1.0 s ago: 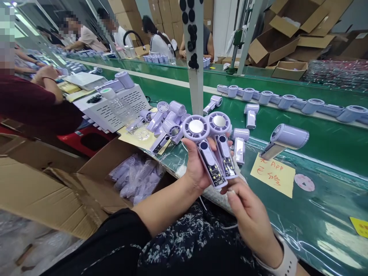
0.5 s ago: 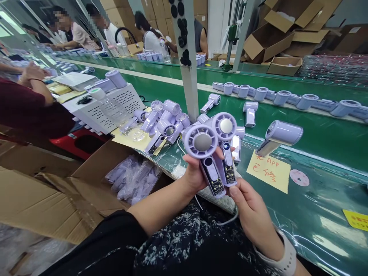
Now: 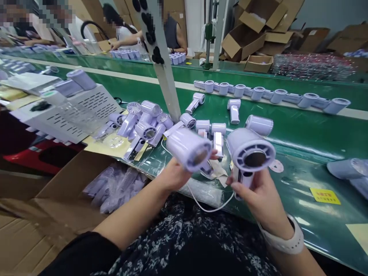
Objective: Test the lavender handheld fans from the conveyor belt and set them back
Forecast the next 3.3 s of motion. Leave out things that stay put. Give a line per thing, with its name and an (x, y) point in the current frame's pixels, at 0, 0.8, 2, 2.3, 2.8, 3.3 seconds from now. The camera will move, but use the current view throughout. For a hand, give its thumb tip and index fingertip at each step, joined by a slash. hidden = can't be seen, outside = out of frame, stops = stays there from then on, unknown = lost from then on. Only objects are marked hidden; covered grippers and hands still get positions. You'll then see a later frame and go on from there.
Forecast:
lavender handheld fan: (189, 153) (209, 155) (205, 155) (204, 154) (213, 163) (211, 162)
lavender handheld fan: (249, 159) (241, 164) (239, 168) (243, 169) (241, 173) (252, 180)
left hand: (197, 158)/(209, 153) (219, 178)/(212, 164) (213, 167)/(209, 158) (214, 167)/(209, 159) (209, 164)/(211, 158) (217, 170)/(221, 169)
right hand: (228, 183)/(236, 165) (235, 175)/(236, 168) (238, 178)/(232, 171) (240, 177)/(234, 172) (247, 174)/(232, 173) (255, 173)/(242, 185)

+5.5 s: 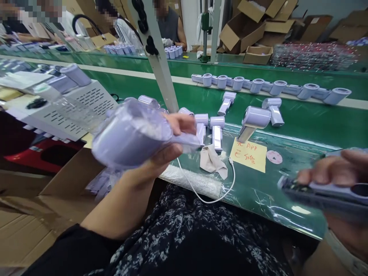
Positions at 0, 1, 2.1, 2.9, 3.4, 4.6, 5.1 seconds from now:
lavender handheld fan: (144, 136) (321, 157) stops
lavender handheld fan: (227, 102) (227, 102) (200, 129) (184, 133) (186, 137) (220, 161) (194, 144)
lavender handheld fan: (274, 109) (274, 109) hidden (201, 130) (198, 127) (222, 128) (247, 150)
white charging cable: (207, 202) (207, 202) (207, 202) (207, 210) (186, 200) (205, 204) (205, 204)
left hand: (189, 147)/(184, 132) (232, 105)/(228, 101) (197, 127)/(215, 127) (169, 121)/(196, 138) (166, 129)/(198, 144) (206, 172)/(212, 142) (206, 164)/(205, 147)

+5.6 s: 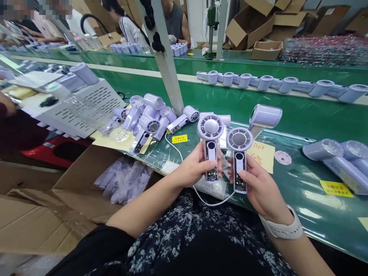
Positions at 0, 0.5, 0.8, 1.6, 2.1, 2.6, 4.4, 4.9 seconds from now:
lavender handheld fan: (210, 143) (214, 146) (212, 148) (213, 148) (231, 155) (227, 159) (136, 125) (149, 131)
lavender handheld fan: (240, 153) (250, 158) (253, 162) (257, 163) hidden (271, 174) hidden hidden
left hand: (222, 163)/(219, 150) (223, 162)/(217, 149) (221, 162)/(216, 150) (225, 161)/(216, 151) (223, 168)/(221, 151) (225, 165)/(234, 160) (192, 134)/(190, 123) (178, 152)/(178, 142)
right hand: (237, 167)/(233, 155) (242, 169)/(237, 163) (246, 171)/(239, 167) (252, 166)/(242, 164) (278, 169)/(257, 162) (277, 162)/(255, 171) unknown

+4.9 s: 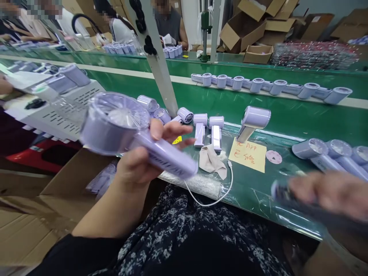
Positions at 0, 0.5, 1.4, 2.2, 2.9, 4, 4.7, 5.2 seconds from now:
lavender handheld fan: (135, 134) (127, 118) (288, 152) stops
lavender handheld fan: (200, 127) (200, 127) (200, 123) (191, 140) (180, 137) (177, 137) (182, 140) (171, 135)
lavender handheld fan: (216, 130) (216, 130) (216, 130) (210, 128) (193, 130) (179, 129) (186, 135) (177, 129)
white charging cable: (205, 205) (205, 205) (205, 205) (205, 205) (206, 210) (189, 216) stops
small black round cover: hidden hidden hidden (195, 142) (180, 140) (171, 139) (178, 143) (165, 133)
left hand: (166, 154)/(168, 143) (171, 143)/(174, 114) (205, 131)/(192, 112) (181, 131)/(202, 141) (156, 131)/(190, 141) (144, 131)/(185, 145) (154, 136)/(189, 149) (144, 126)/(180, 143)

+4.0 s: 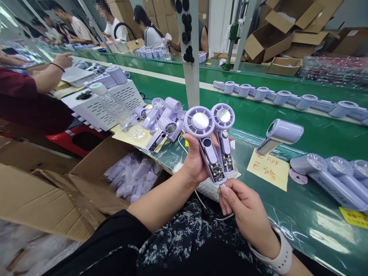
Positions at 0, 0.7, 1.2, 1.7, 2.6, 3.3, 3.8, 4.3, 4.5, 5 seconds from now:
lavender handheld fan: (205, 140) (209, 144) (198, 137) (207, 149) (218, 158) (221, 159) stops
lavender handheld fan: (224, 133) (226, 140) (216, 134) (222, 136) (222, 132) (227, 133) (232, 156) (229, 133) (224, 131) (226, 132)
white charging cable: (220, 219) (220, 220) (220, 221) (217, 214) (196, 157) stops
small black round cover: (207, 142) (210, 146) (198, 135) (209, 153) (226, 167) (229, 170) (221, 162) (231, 169) (234, 171) (244, 174)
left hand: (187, 131)/(216, 149) (193, 136)/(217, 153) (182, 126)/(208, 146) (187, 145)/(216, 155) (213, 159)/(236, 159) (220, 164)/(237, 164) (204, 148)/(227, 169) (221, 158)/(238, 162) (228, 163)/(239, 157) (226, 161)/(234, 156)
right hand: (220, 186)/(224, 204) (221, 185)/(223, 203) (221, 186)/(219, 200) (226, 175)/(223, 193) (230, 175)/(227, 173) (234, 176)/(231, 181) (246, 173)/(243, 177) (237, 174)/(249, 163) (233, 176)/(249, 162) (244, 172)/(263, 162)

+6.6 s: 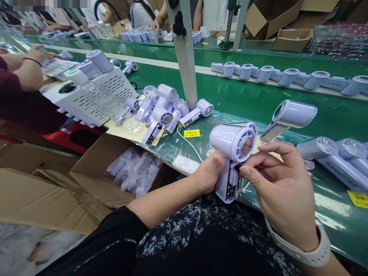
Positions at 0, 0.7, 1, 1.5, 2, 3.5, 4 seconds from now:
lavender handheld fan: (232, 157) (228, 158) (190, 162) (172, 163) (173, 162) (181, 164) (191, 144)
lavender handheld fan: hidden (235, 129) (209, 157) (188, 156) (189, 154) (205, 161) (247, 146)
small black round cover: (238, 167) (206, 168) (193, 168) (174, 166) (175, 166) (181, 168) hidden
pale wiping cloth: hidden hidden (225, 158) (225, 158) (225, 158) (234, 127) hidden
white triangular pry pick: hidden hidden (231, 132) hidden hidden (226, 165) hidden
left hand: (217, 153)/(255, 152) (223, 163)/(246, 161) (176, 151)/(208, 161) (153, 154)/(183, 167) (152, 153)/(185, 166) (165, 147)/(193, 171) (195, 156)/(208, 137)
right hand: (239, 164)/(262, 151) (236, 165)/(254, 149) (234, 140)/(235, 137) (231, 125)/(232, 123) unknown

